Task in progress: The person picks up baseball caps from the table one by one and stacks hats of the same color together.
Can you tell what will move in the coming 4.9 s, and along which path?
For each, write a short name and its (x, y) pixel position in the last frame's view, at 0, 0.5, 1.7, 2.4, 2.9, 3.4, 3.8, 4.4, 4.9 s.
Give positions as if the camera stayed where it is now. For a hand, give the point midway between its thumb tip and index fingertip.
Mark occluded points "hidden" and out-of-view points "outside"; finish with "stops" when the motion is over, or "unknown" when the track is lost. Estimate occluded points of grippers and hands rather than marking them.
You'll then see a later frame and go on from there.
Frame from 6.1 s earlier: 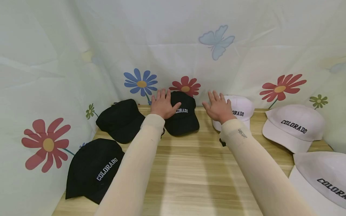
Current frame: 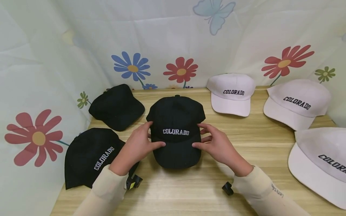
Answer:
left hand: (162, 131) (164, 133) (167, 135) (167, 136) (166, 136) (160, 140) (153, 143) (133, 152) (112, 165)
right hand: (197, 134) (197, 135) (199, 138) (198, 141) (198, 141) (188, 143) (174, 145) (150, 149) (139, 148)

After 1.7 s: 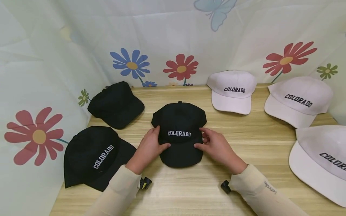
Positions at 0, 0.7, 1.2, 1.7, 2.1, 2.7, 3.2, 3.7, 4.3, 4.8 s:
left hand: (167, 134) (167, 134) (166, 135) (160, 138) (153, 142) (132, 151) (111, 164) (102, 182) (95, 179) (94, 175)
right hand: (199, 136) (199, 140) (198, 140) (189, 141) (174, 144) (150, 148) (139, 147) (136, 148) (131, 150) (130, 149)

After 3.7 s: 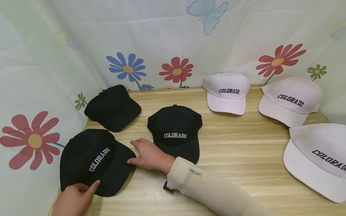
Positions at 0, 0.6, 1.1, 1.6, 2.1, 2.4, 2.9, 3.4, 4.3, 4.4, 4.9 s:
black COLORADO baseball cap: (96, 160) (96, 158) (97, 157) (99, 159) (97, 158) (98, 154) (106, 145) (114, 137) (143, 123) (147, 122) (160, 118)
left hand: (100, 184) (92, 182) (91, 178) (91, 177) (89, 173) (88, 169) (94, 159) (102, 151) (128, 133) (131, 132) (143, 129)
right hand: (134, 150) (128, 152) (127, 151) (129, 149) (129, 148) (130, 145) (137, 139) (146, 134) (171, 125) (174, 125) (186, 123)

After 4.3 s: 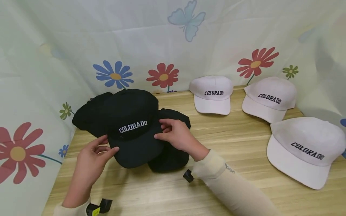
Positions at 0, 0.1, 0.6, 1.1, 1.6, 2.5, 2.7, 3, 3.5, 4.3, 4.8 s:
black COLORADO baseball cap: (132, 127) (135, 125) (148, 121) (161, 121) (162, 121) (164, 131) (165, 134) (164, 136) (165, 137) (165, 137) (163, 134)
left hand: (117, 138) (120, 137) (132, 133) (144, 133) (147, 132) (150, 141) (150, 143) (151, 146) (151, 147) (151, 147) (143, 142)
right hand: (160, 128) (162, 127) (174, 125) (184, 127) (187, 127) (186, 136) (187, 139) (186, 141) (187, 142) (187, 142) (177, 148)

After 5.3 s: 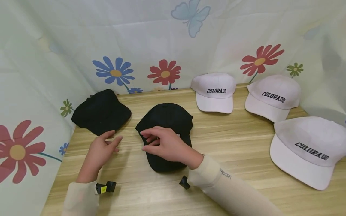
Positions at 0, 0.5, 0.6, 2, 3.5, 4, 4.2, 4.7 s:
left hand: (123, 132) (111, 130) (110, 130) (93, 127) (102, 128) (100, 127) stops
right hand: (146, 141) (134, 134) (133, 133) (120, 119) (126, 116) stops

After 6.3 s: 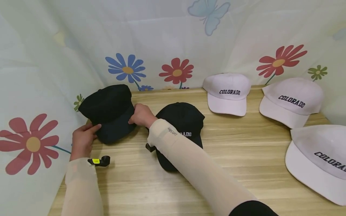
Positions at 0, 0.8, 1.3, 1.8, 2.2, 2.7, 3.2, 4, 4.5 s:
plain black baseball cap: (108, 113) (107, 109) (108, 109) (112, 108) (118, 108) (126, 109) (135, 108) (149, 108) (161, 112)
left hand: (102, 123) (98, 119) (97, 119) (100, 119) (104, 118) (112, 118) (120, 117) (133, 117) (144, 119)
right hand: (135, 119) (133, 115) (135, 115) (140, 117) (145, 115) (154, 117) (162, 116) (177, 115) (189, 118)

